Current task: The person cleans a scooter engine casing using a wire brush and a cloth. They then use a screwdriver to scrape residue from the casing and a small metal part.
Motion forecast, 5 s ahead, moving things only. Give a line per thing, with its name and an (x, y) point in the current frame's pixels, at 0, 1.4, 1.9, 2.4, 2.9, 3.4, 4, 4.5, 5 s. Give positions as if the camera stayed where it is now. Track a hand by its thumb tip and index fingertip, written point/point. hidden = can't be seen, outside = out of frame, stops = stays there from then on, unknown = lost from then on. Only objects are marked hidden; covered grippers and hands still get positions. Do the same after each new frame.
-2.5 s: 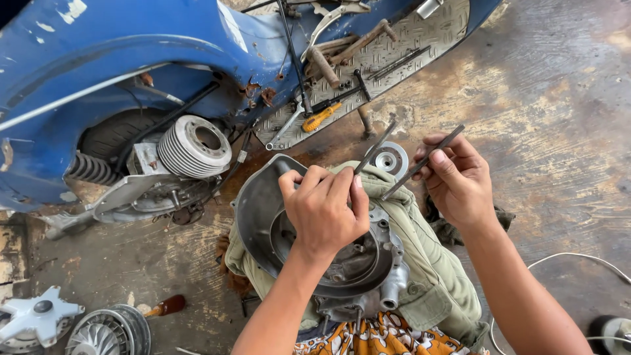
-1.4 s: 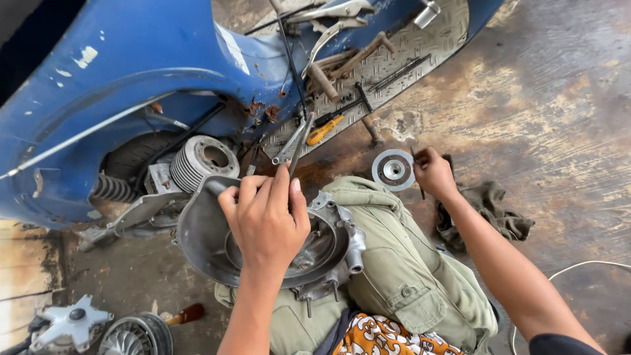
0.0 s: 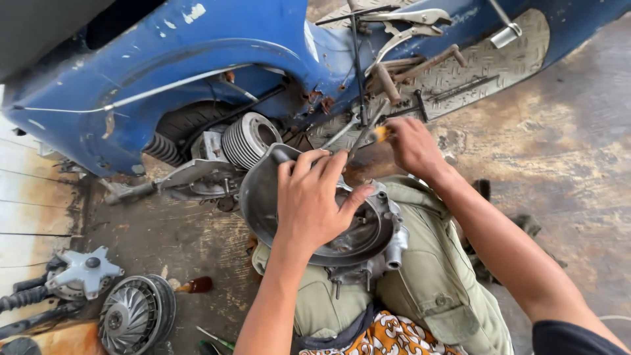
yellow-handled screwdriver: (379, 134) (416, 265) (405, 268) (406, 266) (403, 265) (408, 262) (406, 262) (401, 265) (409, 263)
left hand: (373, 189)/(347, 152) (369, 229)/(326, 205) (364, 221)/(331, 205) stops
right hand: (388, 136)/(386, 125) (388, 245)/(395, 232) (380, 234)/(381, 225) (381, 236)/(382, 225) (383, 234)/(381, 226) (379, 231)/(381, 222) (379, 230)/(380, 220) (376, 232)/(378, 225) (384, 233)/(390, 227)

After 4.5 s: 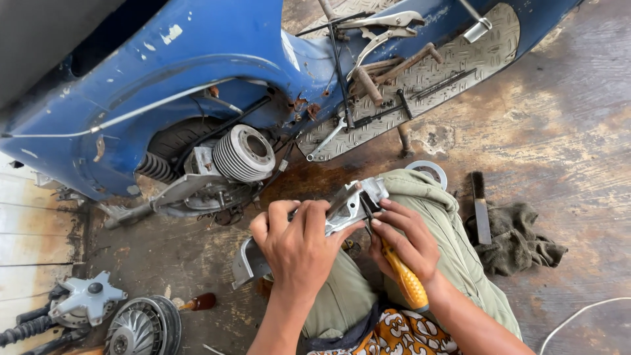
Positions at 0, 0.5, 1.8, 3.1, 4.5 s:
yellow-handled screwdriver: (395, 259) (405, 257) (398, 263) (397, 264) (439, 249)
left hand: (360, 219)/(325, 206) (360, 221)/(324, 207) (358, 225)/(327, 210) (357, 221)/(323, 208) (353, 225)/(309, 210)
right hand: (372, 231)/(373, 224) (380, 231)/(384, 225) (378, 235)/(374, 225) (376, 235)/(372, 227) (418, 231)/(426, 225)

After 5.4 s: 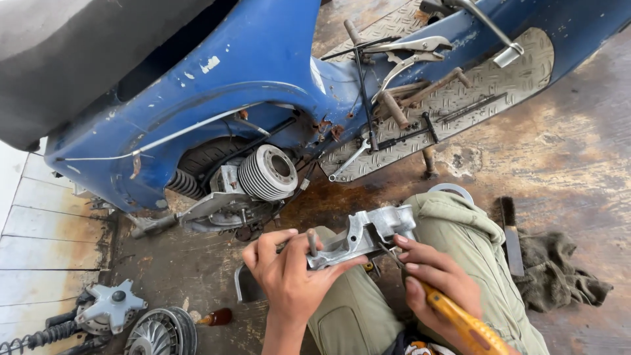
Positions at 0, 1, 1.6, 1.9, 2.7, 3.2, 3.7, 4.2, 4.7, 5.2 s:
yellow-handled screwdriver: (440, 300) (416, 306) (403, 304) (406, 305) (406, 302) (411, 299) (416, 295) (413, 297) (405, 298) (407, 299)
left hand: (365, 256)/(317, 248) (368, 259)/(323, 248) (370, 254)/(326, 244) stops
right hand: (405, 280)/(408, 271) (386, 265)/(399, 269) (378, 261)/(393, 267) (381, 262)/(395, 268) (382, 261)/(393, 264) (386, 262)/(396, 264) (388, 260)/(399, 266) (389, 259)/(397, 261) (386, 256)/(396, 262) (385, 255)/(395, 262)

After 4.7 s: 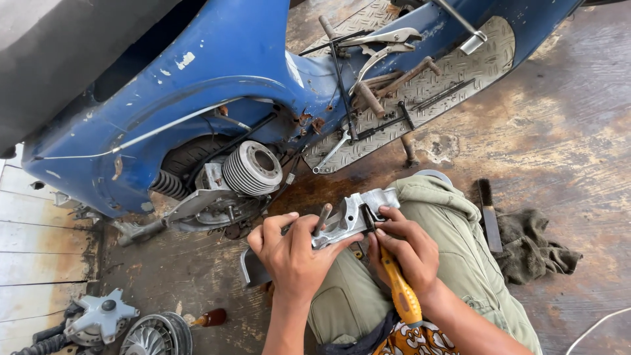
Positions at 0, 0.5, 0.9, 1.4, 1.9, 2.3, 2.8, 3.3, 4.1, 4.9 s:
grey metal engine casing: (325, 236) (324, 234) (326, 235) (325, 236) (323, 236) (322, 235) (320, 242) (317, 239) (302, 231) (297, 256)
yellow-handled screwdriver: (391, 270) (392, 270) (399, 264) (392, 268) (391, 269) (399, 259) (444, 249) (438, 251) (410, 258) (395, 271)
left hand: (359, 233)/(316, 223) (357, 233)/(317, 222) (357, 232)/(316, 224) (353, 230)/(319, 222) (353, 231)/(316, 222) (352, 231)/(315, 222) (351, 246)/(304, 236) (342, 244)/(298, 241) (324, 222)/(280, 212) (320, 235)/(277, 226)
right hand: (371, 233)/(381, 237) (371, 232)/(380, 237) (373, 233)/(381, 232) (367, 233)/(378, 238) (367, 233)/(375, 233) (367, 233)/(374, 231) (423, 229)/(419, 224) (417, 236)/(409, 231) (377, 245)/(380, 240) (364, 254)/(363, 245)

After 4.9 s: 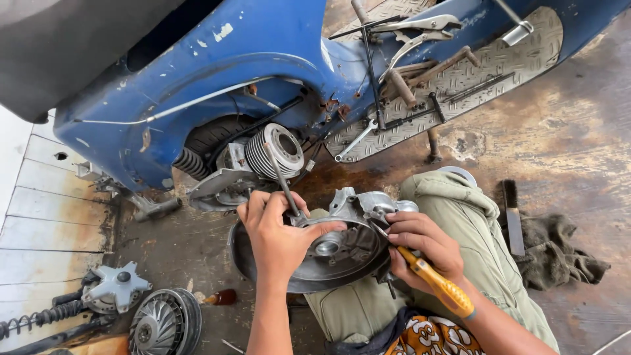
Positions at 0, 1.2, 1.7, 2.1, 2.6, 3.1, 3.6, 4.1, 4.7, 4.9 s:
grey metal engine casing: (320, 245) (320, 247) (319, 249) (318, 250) (318, 250) (317, 254) (322, 257) (327, 256) stops
yellow-handled screwdriver: (422, 268) (415, 263) (411, 275) (414, 278) (411, 273) (426, 289) (423, 275) (428, 265) stops
left hand: (346, 226)/(302, 213) (344, 223)/(300, 208) (345, 225)/(301, 210) (348, 226)/(303, 215) (348, 227)/(304, 215) (349, 230)/(305, 220) (356, 231)/(316, 232) stops
right hand: (389, 248)/(390, 239) (383, 242)/(381, 237) (380, 246)/(379, 239) (381, 246)/(387, 242) (378, 244)/(382, 236) (393, 263)/(386, 246) (389, 246)/(392, 240) (391, 237)/(390, 231) stops

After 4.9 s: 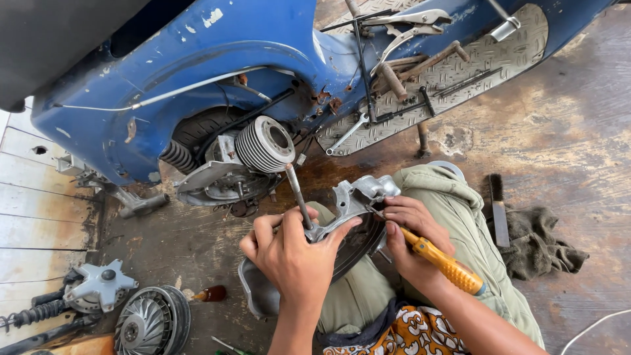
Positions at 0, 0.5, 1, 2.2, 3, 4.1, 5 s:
grey metal engine casing: (321, 245) (321, 245) (321, 244) (321, 241) (316, 235) (339, 219) (346, 221)
yellow-handled screwdriver: (426, 249) (424, 251) (413, 267) (408, 253) (412, 259) (396, 259) (477, 263)
left hand: (355, 220)/(314, 222) (353, 219)/(314, 221) (356, 221)/(314, 225) (345, 222)/(304, 226) (336, 218)/(293, 220) (373, 215)/(332, 208) (380, 220)/(342, 208)
right hand: (387, 225)/(386, 219) (385, 227)/(384, 219) (399, 231)/(382, 214) (387, 238)/(364, 215) (399, 240)/(390, 217) (379, 228)/(385, 199) (441, 238)/(419, 240)

